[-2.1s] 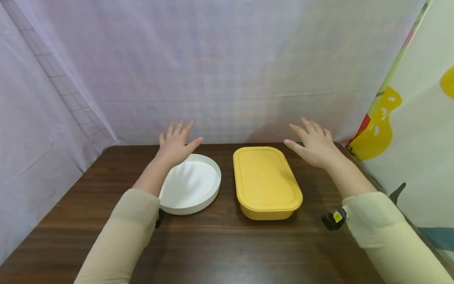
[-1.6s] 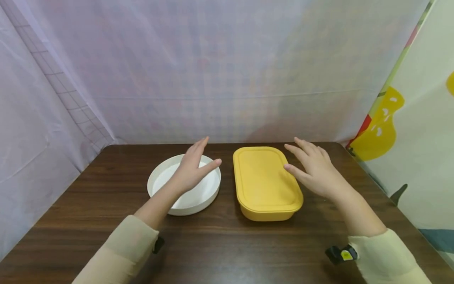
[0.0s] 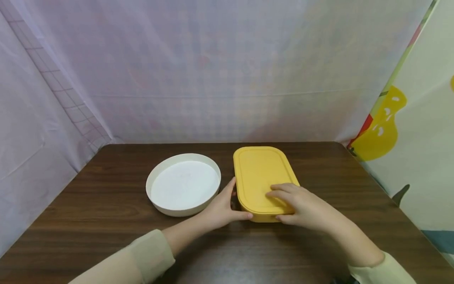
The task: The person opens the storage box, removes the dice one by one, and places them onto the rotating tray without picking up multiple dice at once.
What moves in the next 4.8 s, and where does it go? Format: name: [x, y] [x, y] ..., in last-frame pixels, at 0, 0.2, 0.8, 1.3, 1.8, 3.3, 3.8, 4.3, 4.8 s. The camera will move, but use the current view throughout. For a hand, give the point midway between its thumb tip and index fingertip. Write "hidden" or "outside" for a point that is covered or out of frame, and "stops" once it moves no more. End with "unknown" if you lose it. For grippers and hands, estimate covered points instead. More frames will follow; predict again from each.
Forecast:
yellow plastic box lid: [266, 178] [266, 178] [266, 179] [266, 178] [266, 175] [277, 159] [282, 151] [287, 148] [291, 150]
right hand: [277, 205] [277, 205] [277, 204] [277, 203] [280, 198] [296, 174] [302, 169] [309, 165] [315, 161]

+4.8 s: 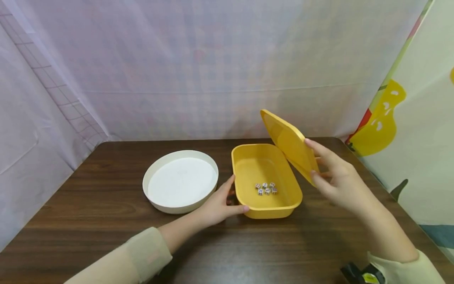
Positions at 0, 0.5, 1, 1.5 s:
yellow plastic box lid: [289, 146] [298, 143] [309, 141] [316, 142]
right hand: [314, 157] [327, 148] [340, 141] [351, 138]

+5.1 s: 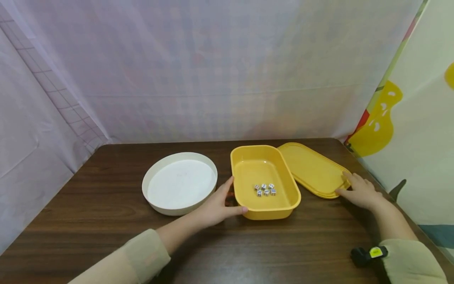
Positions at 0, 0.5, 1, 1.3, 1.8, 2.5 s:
left hand: [248, 188] [247, 190] [244, 192] [242, 192] [230, 184] [204, 170]
right hand: [343, 179] [341, 177] [339, 171] [336, 165] [332, 160] [324, 156]

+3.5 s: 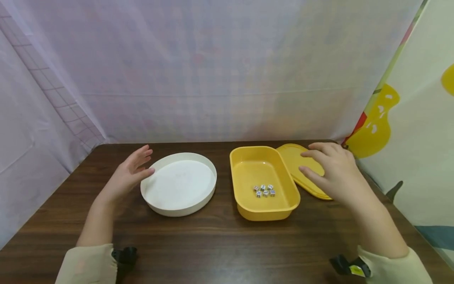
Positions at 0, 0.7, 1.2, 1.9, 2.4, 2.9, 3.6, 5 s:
left hand: [160, 156] [156, 164] [154, 169] [153, 178] [152, 181] [154, 183] unknown
right hand: [305, 162] [285, 168] [273, 169] [264, 182] [261, 186] [262, 191] stops

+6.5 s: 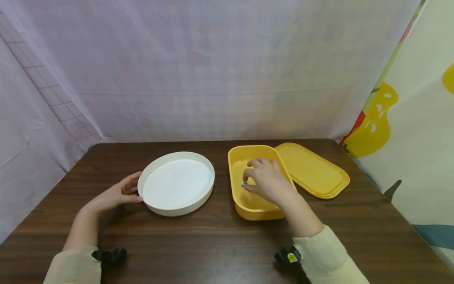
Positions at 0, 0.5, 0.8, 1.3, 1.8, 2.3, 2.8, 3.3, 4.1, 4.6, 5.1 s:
small white die: [244, 185] [236, 183] [227, 183] [212, 182] [199, 185] [196, 188] [195, 200] stops
right hand: [250, 185] [241, 183] [234, 184] [219, 183] [206, 184] [203, 187] [203, 187] [207, 185] [217, 182] [232, 180] [250, 180]

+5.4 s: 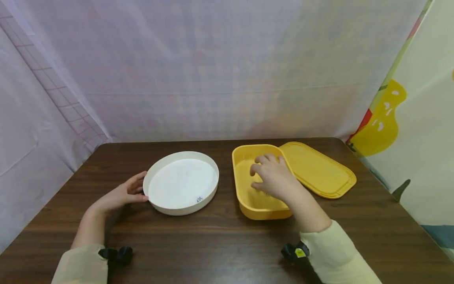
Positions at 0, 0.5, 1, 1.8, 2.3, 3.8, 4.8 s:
small white die: [259, 187] [259, 187] [259, 187] [258, 188] [259, 188] [251, 181] [236, 180]
right hand: [257, 180] [259, 184] [261, 185] [264, 187] [265, 187] [256, 182] [241, 181]

